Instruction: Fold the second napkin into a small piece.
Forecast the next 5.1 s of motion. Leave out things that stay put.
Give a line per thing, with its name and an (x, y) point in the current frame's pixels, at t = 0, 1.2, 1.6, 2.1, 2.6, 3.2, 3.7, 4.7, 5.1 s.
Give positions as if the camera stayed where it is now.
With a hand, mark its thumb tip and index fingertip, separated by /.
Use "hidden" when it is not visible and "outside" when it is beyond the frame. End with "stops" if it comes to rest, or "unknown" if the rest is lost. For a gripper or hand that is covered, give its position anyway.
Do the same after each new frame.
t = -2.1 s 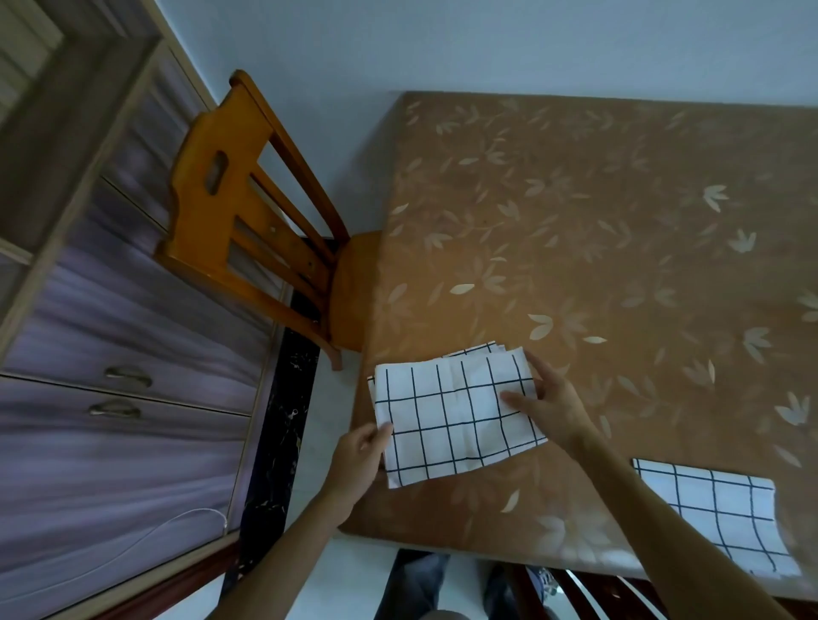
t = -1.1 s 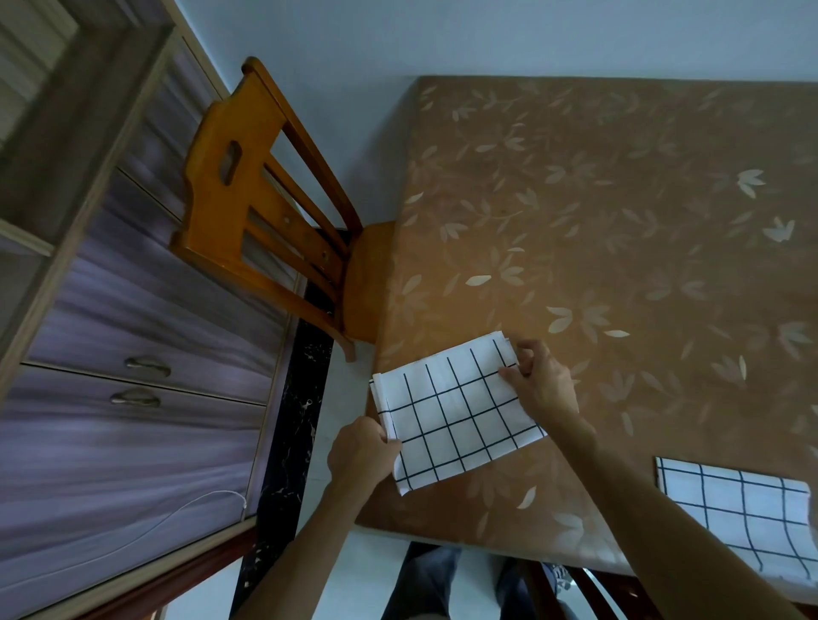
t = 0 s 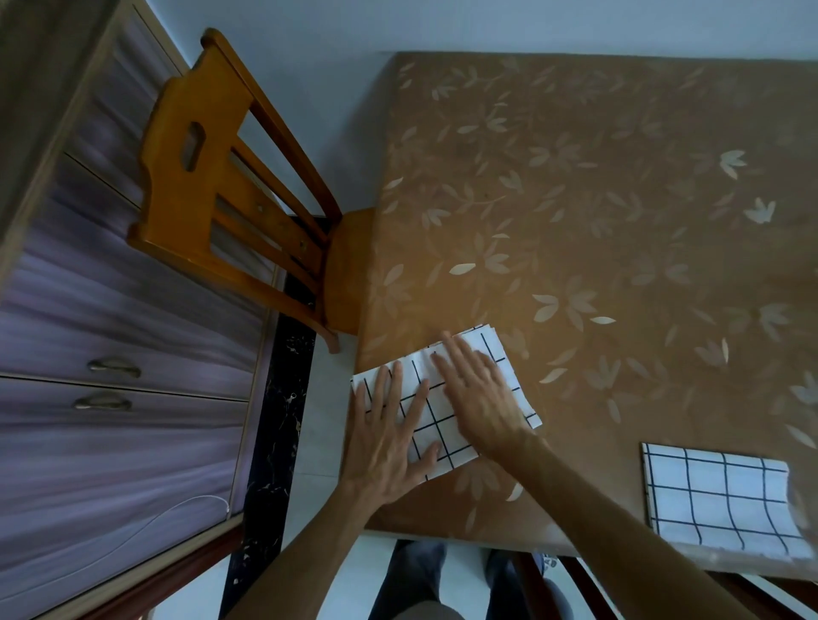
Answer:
white napkin with black grid: (442, 407) (446, 409) (448, 411) (412, 373) (433, 425) (427, 431) (449, 445) (445, 436) (447, 435)
left hand: (440, 438)/(418, 378) (358, 384)/(349, 379) (360, 391)/(358, 389) (336, 400)/(335, 385) (399, 447)/(391, 405) (391, 431)/(393, 418) (404, 434)/(401, 442) (459, 455)/(463, 412) (459, 451)/(458, 405)
right hand: (454, 389)/(442, 350) (410, 475)/(416, 440) (384, 501)/(398, 450) (416, 471)/(415, 444) (494, 462)/(492, 461) (492, 434)/(494, 437) (504, 439)/(509, 455) (503, 428)/(514, 443) (473, 444)/(474, 397)

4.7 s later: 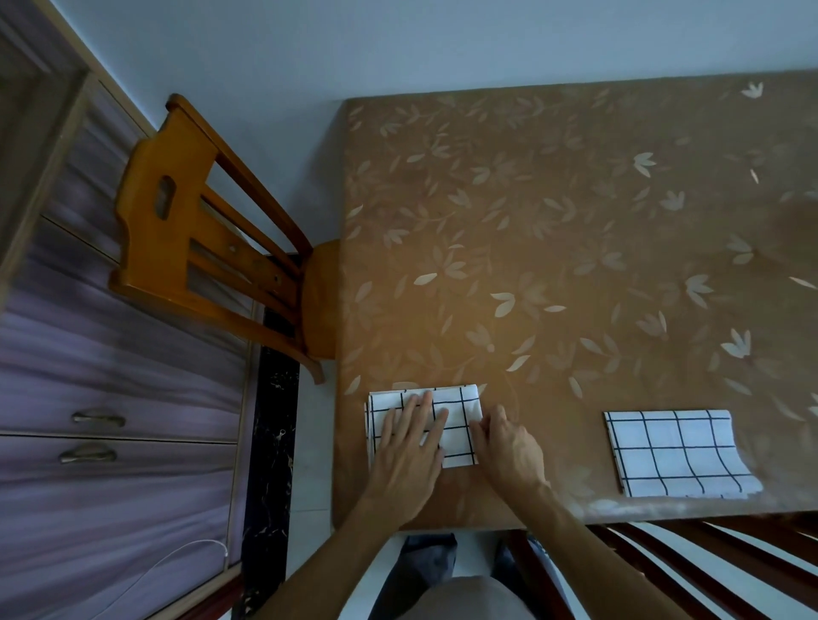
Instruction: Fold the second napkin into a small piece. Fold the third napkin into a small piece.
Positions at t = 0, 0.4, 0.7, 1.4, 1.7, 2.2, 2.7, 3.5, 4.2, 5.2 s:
white napkin with black grid: (424, 427) (425, 427) (423, 427) (426, 432) (442, 420) (425, 361) (379, 272) (383, 234) stops
left hand: (441, 448)/(441, 408) (442, 444)/(436, 402) (418, 443)/(411, 396) (430, 419)/(411, 400) (436, 416)/(417, 408) (403, 365)/(382, 343) (352, 261)/(344, 248) (352, 228)/(344, 234) (397, 343)/(387, 330) outside
right hand: (479, 416)/(490, 429) (453, 434)/(448, 392) (453, 424)/(464, 389) (484, 440)/(503, 425) (473, 447)/(491, 434) (461, 388)/(450, 383) (406, 282)/(408, 272) (405, 250)/(416, 243) (492, 378)/(509, 327) unknown

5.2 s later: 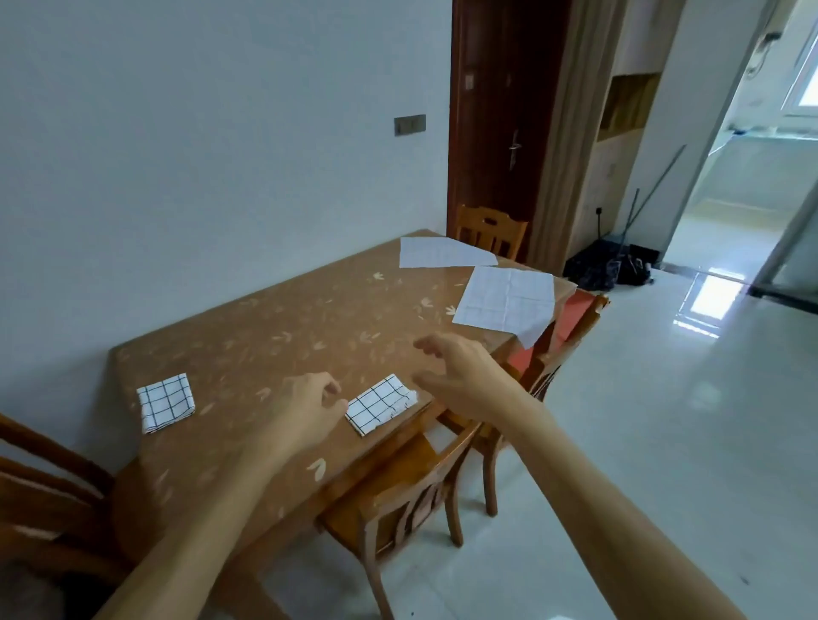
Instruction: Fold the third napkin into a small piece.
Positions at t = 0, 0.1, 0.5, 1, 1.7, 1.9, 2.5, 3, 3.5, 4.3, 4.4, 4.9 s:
white napkin with black grid: (507, 302) (507, 302) (507, 302) (507, 302) (507, 302) (507, 302) (506, 300) (497, 305) (487, 313) (492, 311) (493, 314) (505, 332)
left hand: (346, 394)/(339, 385) (390, 387)/(383, 378) (534, 354)/(521, 349) (557, 293)/(551, 296) (524, 295)/(521, 299) (509, 301)/(504, 305) (477, 313)/(461, 310) (459, 325)/(459, 327) (454, 343)/(458, 335) (451, 288)/(451, 297) (454, 292)/(454, 300) (465, 313)/(466, 316)
right hand: (412, 369)/(414, 338) (464, 361)/(461, 331) (591, 337)/(577, 314) (603, 288)/(597, 280) (550, 283)/(545, 281) (549, 294)/(544, 294) (546, 296)/(555, 291) (539, 296)/(538, 283) (534, 298)/(519, 296) (528, 288)/(537, 293) (530, 293)/(531, 295) (542, 308)/(541, 308)

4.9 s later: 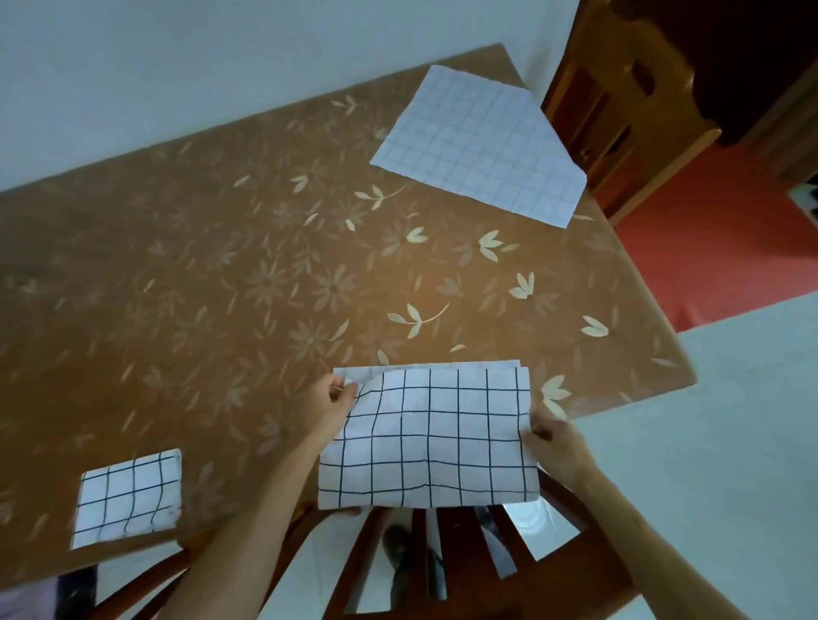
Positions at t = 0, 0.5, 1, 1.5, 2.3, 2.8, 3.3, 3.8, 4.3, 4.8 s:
white napkin with black grid: (429, 435) (434, 435) (433, 430) (432, 426) (432, 428) (414, 411) (381, 391) (375, 369) (382, 361) (396, 371)
left hand: (355, 382)/(352, 389) (342, 384)/(333, 384) (431, 422)/(421, 381) (430, 418)/(417, 379) (425, 392)/(412, 378) (382, 353)/(375, 354) (339, 371)/(335, 373) (319, 358)/(328, 356) (300, 348)/(302, 350) (300, 342)/(302, 351)
right hand: (529, 437)/(525, 440) (537, 427)/(544, 437) (454, 429)/(454, 388) (456, 429)/(452, 386) (457, 379)/(451, 359) (434, 356)/(424, 328) (415, 356)/(437, 337) (416, 347)/(427, 313) (431, 333)/(433, 328) (433, 305)/(446, 318)

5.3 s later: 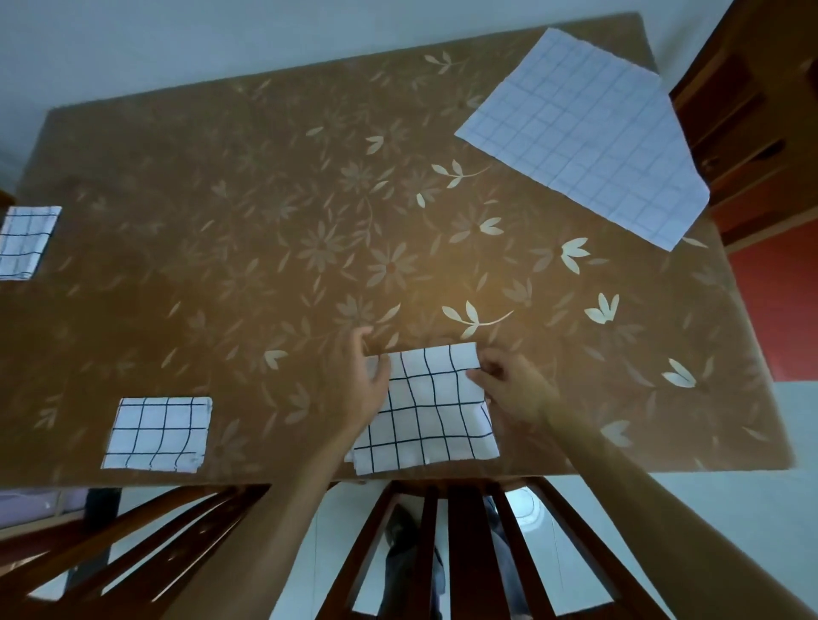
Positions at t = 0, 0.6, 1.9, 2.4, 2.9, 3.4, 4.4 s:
white napkin with black grid: (424, 408) (423, 393) (450, 397) (451, 388) (444, 377) (435, 379) (448, 386)
left hand: (386, 352)/(371, 330) (412, 312)/(403, 336) (408, 358)/(394, 355) (416, 387)/(399, 359) (409, 391)/(404, 355) (399, 346)/(398, 350) (416, 376)/(403, 361)
right hand: (472, 372)/(493, 383) (473, 354)/(484, 368) (478, 354)/(481, 367) (477, 358)/(482, 347) (484, 377)/(476, 348) (490, 347)/(491, 361) (478, 383)/(501, 333)

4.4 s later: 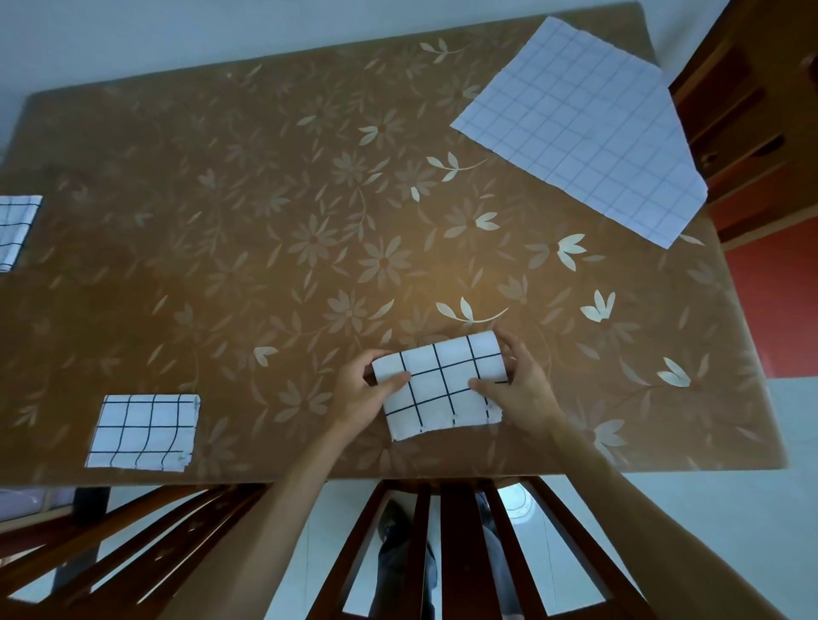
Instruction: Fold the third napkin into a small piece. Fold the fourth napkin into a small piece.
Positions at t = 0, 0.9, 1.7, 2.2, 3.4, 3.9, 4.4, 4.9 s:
white napkin with black grid: (441, 385) (421, 402) (427, 402) (423, 410) (426, 417) (442, 425) stops
left hand: (409, 374)/(396, 359) (454, 454)/(450, 389) (446, 426)/(443, 408) (444, 444)/(446, 411) (426, 430)/(405, 390) (507, 548)/(480, 488) outside outside
right hand: (472, 382)/(496, 331) (479, 445)/(466, 405) (485, 425)/(488, 426) (453, 411)/(443, 393) (461, 415)/(456, 375) (646, 569)/(636, 488) outside outside

